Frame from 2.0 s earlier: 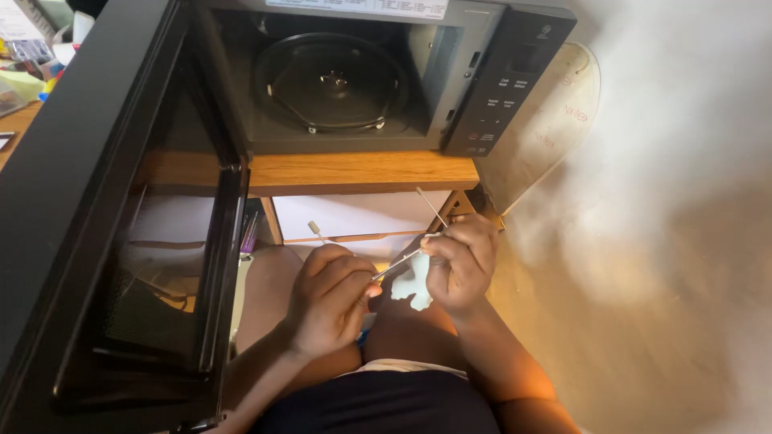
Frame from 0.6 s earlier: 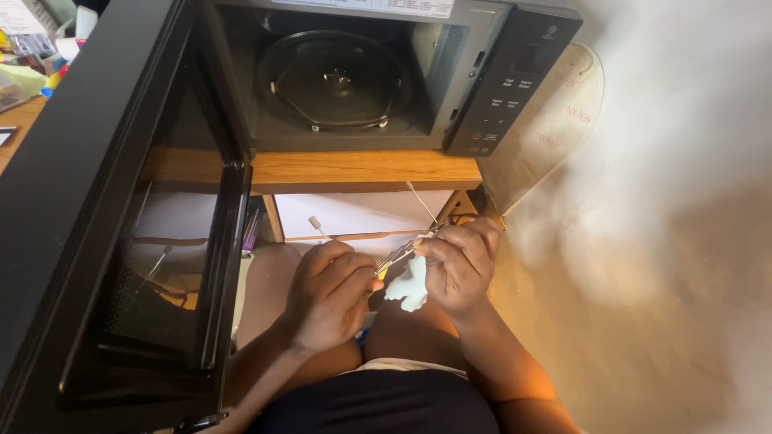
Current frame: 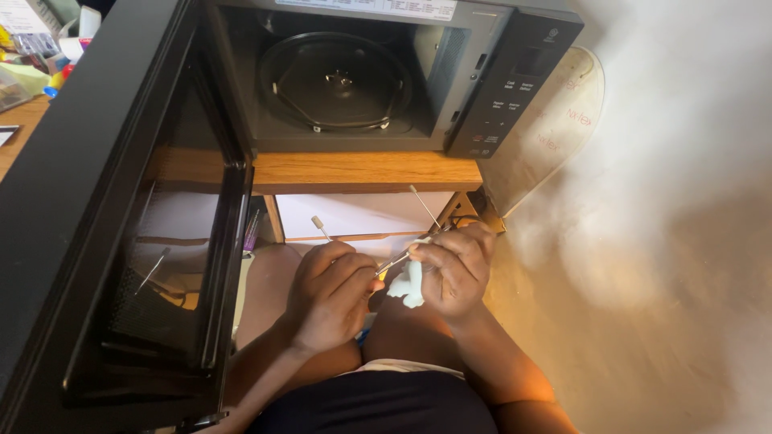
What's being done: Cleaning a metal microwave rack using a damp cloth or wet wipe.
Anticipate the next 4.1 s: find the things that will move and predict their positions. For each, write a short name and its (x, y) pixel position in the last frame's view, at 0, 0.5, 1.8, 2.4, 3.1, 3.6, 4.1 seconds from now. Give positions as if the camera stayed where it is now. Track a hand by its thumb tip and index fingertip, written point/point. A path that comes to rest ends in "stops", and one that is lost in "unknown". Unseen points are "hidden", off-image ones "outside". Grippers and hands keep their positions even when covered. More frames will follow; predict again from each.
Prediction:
round metal wire rack: (399, 259) (399, 260) (399, 256) (395, 255) (411, 250) (418, 254) (413, 245)
pale blue-white wet wipe: (408, 281) (408, 278) (411, 279) (407, 281) (445, 261) (451, 254) (457, 257)
left hand: (379, 281)/(375, 278) (380, 281)/(374, 274) (381, 278)/(375, 272) (376, 275)/(377, 257) (371, 269)/(387, 260) (388, 285)/(406, 260) (369, 298)/(404, 273)
right hand: (411, 247)/(414, 248) (411, 245)/(412, 246) (416, 239)/(419, 241) (425, 238)/(423, 240) (480, 208)/(485, 204) (484, 210)/(488, 211) (475, 208)/(480, 200)

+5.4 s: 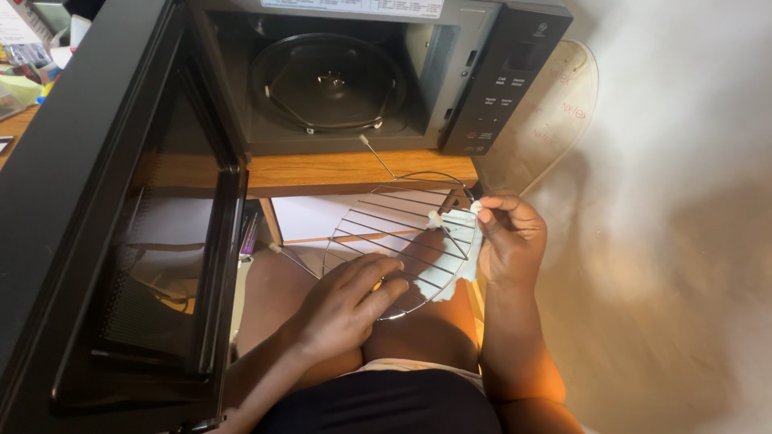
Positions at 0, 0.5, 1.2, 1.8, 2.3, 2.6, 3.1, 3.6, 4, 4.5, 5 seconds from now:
pale blue-white wet wipe: (452, 253) (444, 252) (442, 251) (441, 249) (439, 252) (436, 247) (439, 254) (437, 253) (433, 251) (424, 267) (430, 257)
left hand: (378, 300)/(399, 284) (376, 298)/(399, 282) (374, 295)/(392, 276) (370, 295)/(392, 276) (374, 295)/(391, 274) (370, 295)/(390, 275) (369, 297)/(392, 276) (370, 295)/(389, 276) (369, 294)/(390, 275) (362, 301)/(389, 273) (362, 298)/(390, 273)
right hand: (480, 213)/(486, 204) (478, 213)/(484, 202) (467, 220)/(471, 215) (466, 217)/(472, 213) (464, 214)/(465, 213) (464, 215)/(467, 212) (464, 218)/(466, 216) (462, 219)/(465, 216) (463, 218)/(470, 218) (452, 234)/(464, 235) (460, 225)/(468, 224)

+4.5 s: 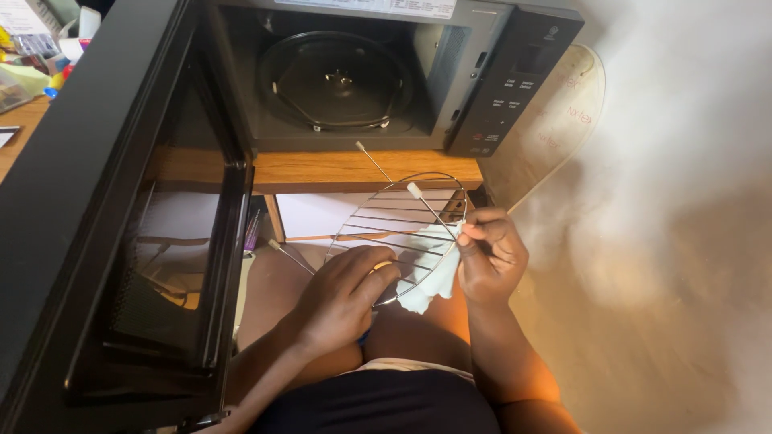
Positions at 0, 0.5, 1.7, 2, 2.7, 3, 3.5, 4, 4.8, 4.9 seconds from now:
round metal wire rack: (397, 240) (401, 241) (413, 246) (416, 243) (412, 245) (414, 246) (412, 245) (415, 251) (398, 235) (391, 231)
pale blue-white wet wipe: (429, 266) (436, 256) (441, 255) (439, 235) (436, 251) (432, 272) (430, 265) (437, 259) (441, 245) (443, 235)
left hand: (367, 299)/(395, 272) (367, 297)/(396, 272) (362, 299)/(395, 279) (369, 294)/(392, 278) (366, 292)/(394, 267) (368, 292)/(397, 268) (367, 292)/(397, 268) (368, 290)/(393, 271) (359, 271)/(359, 252) (356, 269)/(354, 248)
right hand: (459, 234)/(471, 236) (467, 225)/(474, 224) (475, 202)/(480, 199) (468, 202)/(473, 190) (460, 226)/(467, 227) (460, 226)/(469, 227) (460, 229)/(466, 229) (468, 211)/(476, 214) (463, 197)/(469, 188) (454, 200)/(464, 184)

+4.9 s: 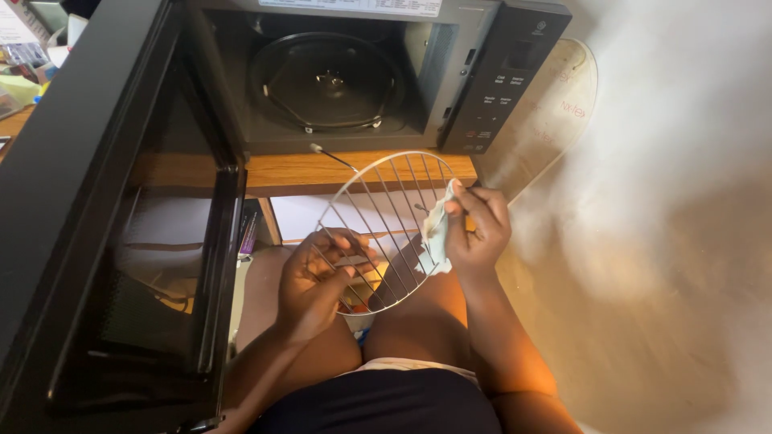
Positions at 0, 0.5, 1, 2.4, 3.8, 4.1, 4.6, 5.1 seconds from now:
round metal wire rack: (385, 231) (380, 231) (395, 235) (399, 261) (405, 261) (397, 258) (394, 267) (401, 256)
pale blue-white wet wipe: (437, 234) (440, 240) (443, 241) (435, 241) (428, 255) (433, 271) stops
left hand: (351, 270)/(348, 250) (348, 267)/(341, 246) (353, 273)/(353, 256) (366, 292)/(392, 271) (361, 296)/(391, 271) (371, 297)/(394, 278) (378, 307)/(401, 292) (365, 295)/(391, 276)
right hand: (447, 199)/(456, 183) (447, 206)/(452, 194) (473, 197)/(478, 186) (448, 222)/(445, 225) (444, 224)/(444, 218) (447, 233)/(446, 228) (437, 227)/(438, 220) (443, 238)/(444, 232)

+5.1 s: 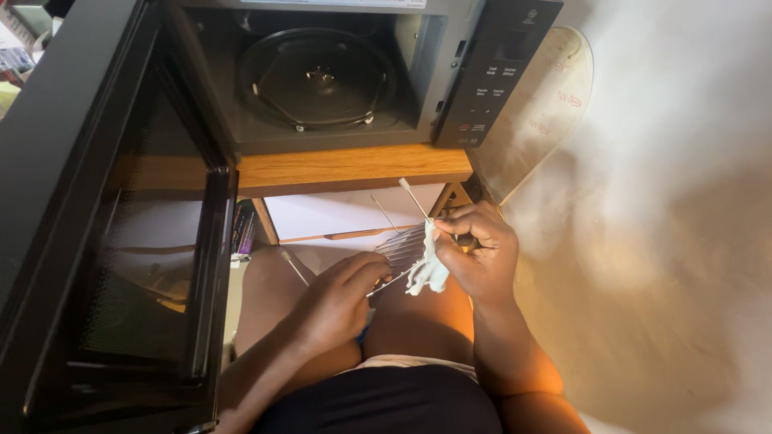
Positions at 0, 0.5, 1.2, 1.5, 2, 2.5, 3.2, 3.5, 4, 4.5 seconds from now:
round metal wire rack: (396, 253) (384, 256) (396, 246) (394, 250) (394, 258) (422, 227) (383, 221) (377, 214) (377, 216) (361, 201)
pale blue-white wet wipe: (428, 263) (432, 274) (424, 250) (421, 257) (429, 267) (450, 235) (475, 225) (490, 221) (319, 303) (361, 252)
left hand: (360, 293)/(386, 273) (370, 306)/(397, 284) (362, 282)/(378, 259) (358, 283)/(379, 261) (367, 281)/(375, 245) (350, 255)/(289, 187) (321, 249)/(342, 221) (309, 241)/(331, 211) (303, 236)/(334, 209) (284, 232)/(319, 194)
right hand: (438, 233)/(439, 227) (434, 226)/(439, 219) (431, 226)/(433, 218) (430, 218)/(435, 215) (457, 204)/(455, 203) (510, 194)/(509, 189) (531, 183)/(530, 180) (522, 188)/(555, 179) (328, 302)/(322, 294) (369, 236)/(365, 224)

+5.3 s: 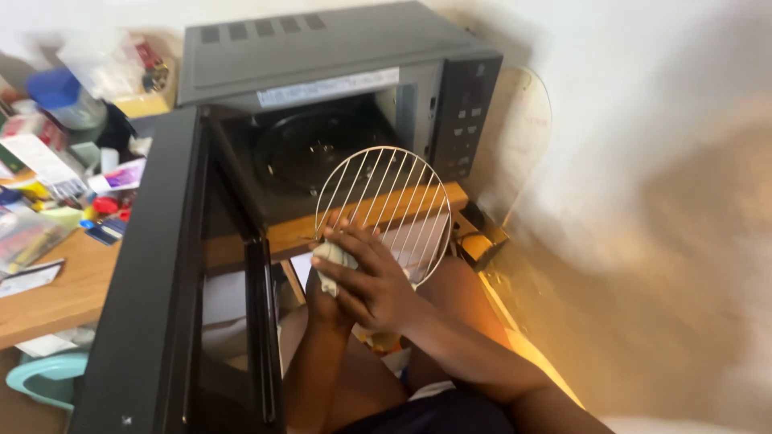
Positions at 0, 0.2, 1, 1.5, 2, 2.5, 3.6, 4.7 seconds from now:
round metal wire rack: (384, 218) (393, 212) (375, 208) (387, 202) (384, 216) (366, 201) (372, 205) (409, 236)
pale blue-white wet wipe: (333, 262) (338, 229) (438, 184) (330, 247) (407, 168) (354, 214) (379, 212) (435, 189)
left hand: (319, 246)/(337, 217) (324, 244)/(349, 220) (307, 241)/(338, 204) (334, 235)/(361, 212) (373, 256)/(363, 219) (328, 252)/(346, 218) (336, 255)/(350, 221) (378, 252)/(386, 221)
right hand: (335, 288)/(314, 258) (327, 248)/(323, 217) (443, 176)/(469, 158) (335, 266)/(319, 243) (419, 146)/(408, 133) (351, 257)/(356, 210) (391, 235)/(378, 209) (436, 198)/(444, 168)

